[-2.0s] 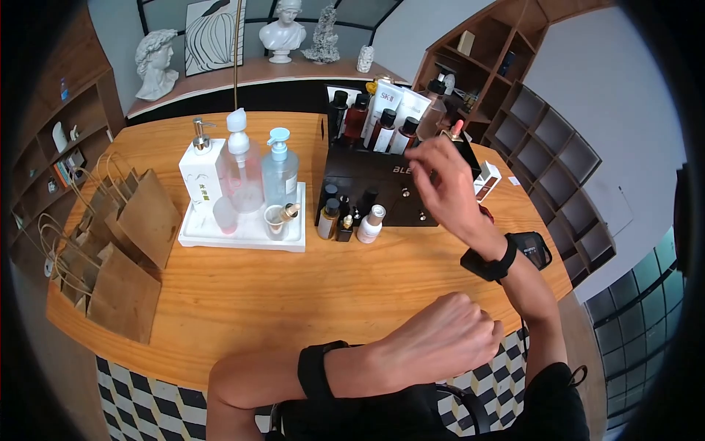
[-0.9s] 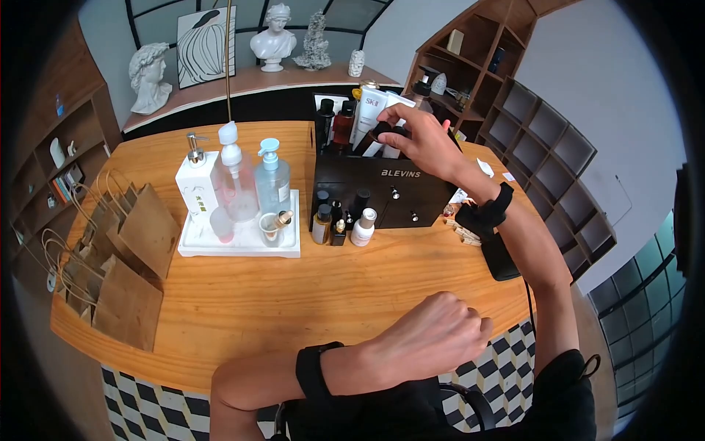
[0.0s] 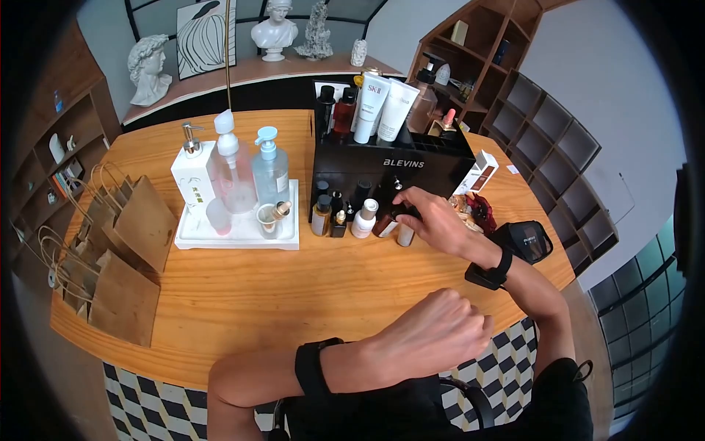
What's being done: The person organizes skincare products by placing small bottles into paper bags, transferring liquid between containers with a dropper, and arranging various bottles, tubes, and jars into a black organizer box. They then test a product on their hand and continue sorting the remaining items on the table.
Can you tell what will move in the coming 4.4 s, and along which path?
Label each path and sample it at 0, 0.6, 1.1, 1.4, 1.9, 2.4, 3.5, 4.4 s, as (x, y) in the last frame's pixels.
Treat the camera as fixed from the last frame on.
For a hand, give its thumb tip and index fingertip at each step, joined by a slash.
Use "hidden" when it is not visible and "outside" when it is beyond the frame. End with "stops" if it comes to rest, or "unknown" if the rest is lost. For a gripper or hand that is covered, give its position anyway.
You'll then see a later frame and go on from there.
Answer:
white SK-II tube: (370, 107) (370, 107) (370, 107) (371, 108) (401, 100) (451, 212) (435, 210) (435, 210)
white cosmetic tube: (395, 109) (395, 109) (395, 109) (403, 114) (446, 120) (483, 224) (464, 222) (455, 210)
left hand: (472, 333)/(464, 321) (468, 335)/(465, 320) (474, 332)/(457, 325) (470, 330)/(456, 325) (474, 336)/(458, 327) (472, 335)/(453, 328) (467, 328)/(447, 324) (469, 328)/(447, 325)
right hand: (400, 220)/(401, 200) (417, 202)/(416, 193) (421, 111)/(422, 89) (383, 89)/(391, 78) (414, 86)/(419, 79) (462, 204)/(463, 196) (451, 212)/(448, 184) (450, 210)/(452, 198)

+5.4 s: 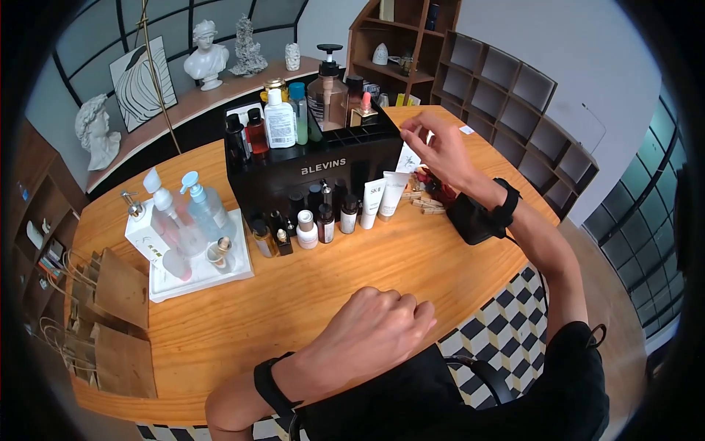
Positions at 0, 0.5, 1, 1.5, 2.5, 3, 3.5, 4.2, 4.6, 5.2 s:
pink lipstick in gold case: (365, 110) (363, 109) (366, 101) (398, 205) (375, 230) stops
tall brown bottle with dark cap: (355, 94) (355, 94) (355, 94) (355, 94) (355, 94) (359, 102) (434, 147) (405, 215) stops
left hand: (426, 323)/(400, 324) (423, 321)/(400, 321) (424, 322)/(399, 322) (424, 321)/(400, 320) (422, 321)/(400, 320) (422, 320)/(398, 320) (427, 324)/(402, 324) (425, 321)/(398, 321) (422, 320)/(396, 321) (412, 319)/(401, 315)
right hand: (403, 134)/(405, 129) (359, 112)/(369, 98) (363, 106)/(372, 92) (400, 215)/(397, 183) (380, 106)/(375, 90) (357, 94)/(351, 76) (446, 126)/(433, 93) (411, 211)/(403, 189) (392, 133)/(393, 124) (287, 107)/(284, 86)

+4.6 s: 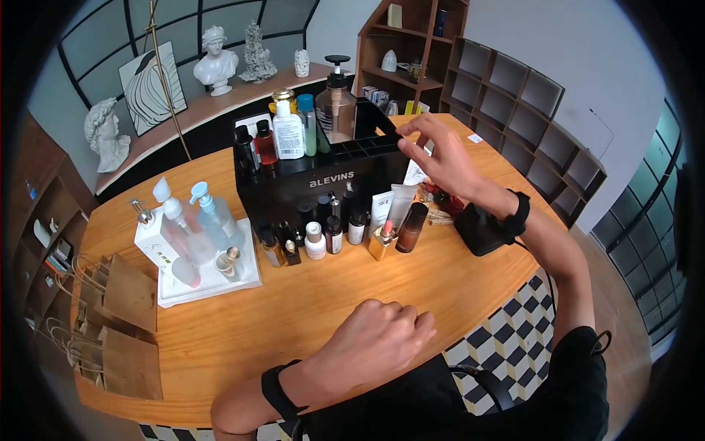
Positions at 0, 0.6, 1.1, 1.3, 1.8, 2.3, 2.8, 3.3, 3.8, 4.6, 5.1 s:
green bottle with teal cap: (307, 123) (307, 123) (304, 137) (305, 134) (308, 139) (313, 146) (310, 145) (343, 254) (343, 255) (323, 265) (323, 265)
flat clear bottle with white cap and label: (287, 132) (287, 132) (286, 135) (289, 136) (289, 134) (286, 137) (283, 163) (283, 163) (283, 163) (270, 170) (275, 135)
left hand: (426, 333)/(401, 333) (416, 332)/(405, 328) (437, 342)/(408, 335) (445, 348)/(410, 339) (440, 345)/(411, 334) (436, 340)/(409, 332) (428, 337)/(406, 334) stops
right hand: (400, 146)/(401, 137) (295, 120)/(292, 98) (279, 117)/(290, 97) (281, 120)/(292, 103) (287, 119)/(294, 103) (296, 117)/(295, 107) (295, 133)/(304, 116) (336, 243)/(338, 231) (344, 245)/(347, 233) (288, 169)/(263, 176) (292, 115)/(292, 102)

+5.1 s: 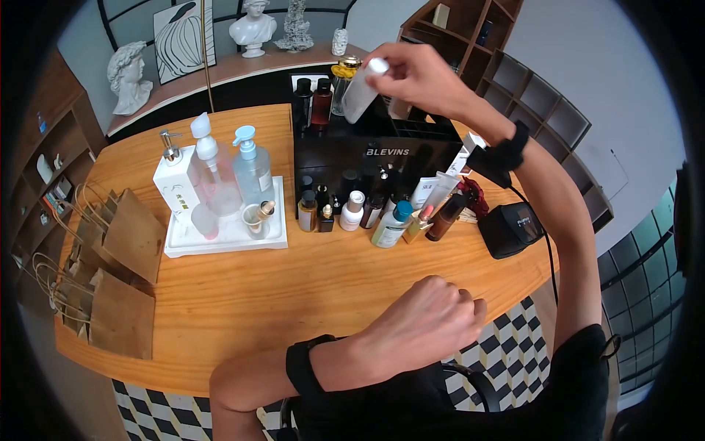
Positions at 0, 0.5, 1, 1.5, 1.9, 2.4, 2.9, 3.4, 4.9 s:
flat clear bottle with white cap and label: (361, 92) (369, 216) (367, 229) (359, 228) stops
small black bottle: (302, 103) (302, 103) (302, 103) (302, 103) (304, 102) (328, 84) (314, 227) (310, 235) (310, 235)
small red bottle with black cap: (321, 103) (321, 103) (321, 103) (321, 103) (322, 105) (354, 98) (337, 234) (332, 238) (330, 227)
right hand: (372, 79)/(369, 68) (381, 210)/(367, 201) (379, 220)/(365, 211) (342, 96)/(333, 73) (310, 93)/(302, 77) (346, 81)/(345, 60) (323, 226)/(310, 207) (323, 235)/(312, 216) (349, 72)/(345, 55)

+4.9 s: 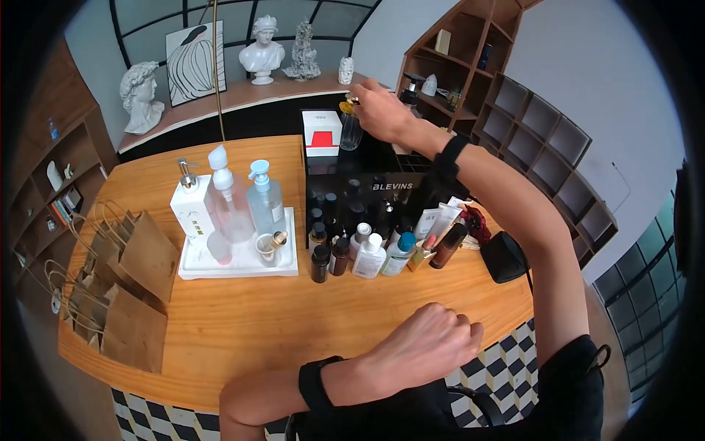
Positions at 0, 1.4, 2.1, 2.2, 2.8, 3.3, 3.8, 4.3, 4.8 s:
ribbed glass bottle with gold lid and yellow bow: (351, 123) (378, 286) (367, 281) stops
white box with red mark: (322, 133) (322, 133) (322, 133) (322, 133) (321, 134) (335, 149) (346, 157) (319, 308) (323, 298)
left hand: (469, 343)/(451, 334) (474, 355)/(457, 348) (460, 348)/(457, 342) (458, 347)/(457, 339) (461, 347)/(457, 340) (464, 350)/(461, 342) (466, 356)/(459, 353) (474, 373)/(462, 372) (472, 368)/(459, 369)
right hand: (356, 109)/(352, 92) (384, 291)/(367, 268) (345, 146)/(344, 122) (332, 137)/(331, 113) (327, 137)/(321, 114) (335, 158)/(327, 107) (346, 182)/(340, 106) (339, 326)/(308, 294) (342, 309)/(320, 285)

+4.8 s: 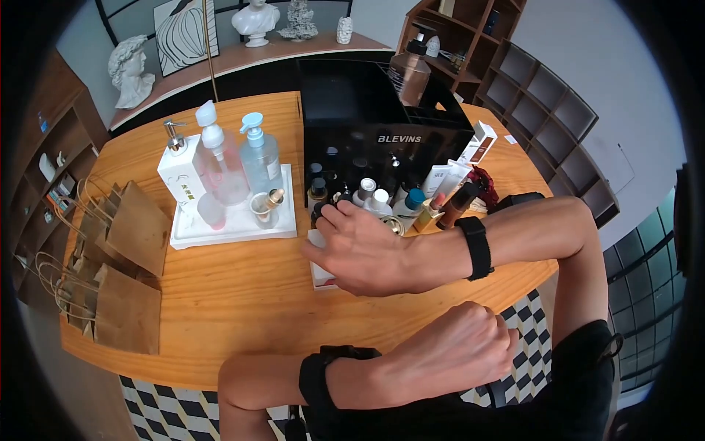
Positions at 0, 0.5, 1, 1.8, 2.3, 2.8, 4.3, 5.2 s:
translucent brown bottle with black pump: (410, 76) (410, 76) (410, 76) (410, 76) (439, 62) (473, 231) (435, 234) (435, 234)
left hand: (486, 343)/(473, 343) (489, 337)/(472, 337) (487, 338)/(471, 333) (482, 334)/(470, 327) (483, 334)/(472, 328) (482, 339)/(467, 331) (383, 383)/(411, 358) (187, 392)/(162, 364)
right hand: (345, 273)/(321, 247) (339, 265)/(322, 242) (345, 273)/(349, 258) (427, 87)/(443, 59) (425, 59)/(452, 38) (468, 260)/(480, 196) (398, 369)/(387, 367) outside/(291, 416)

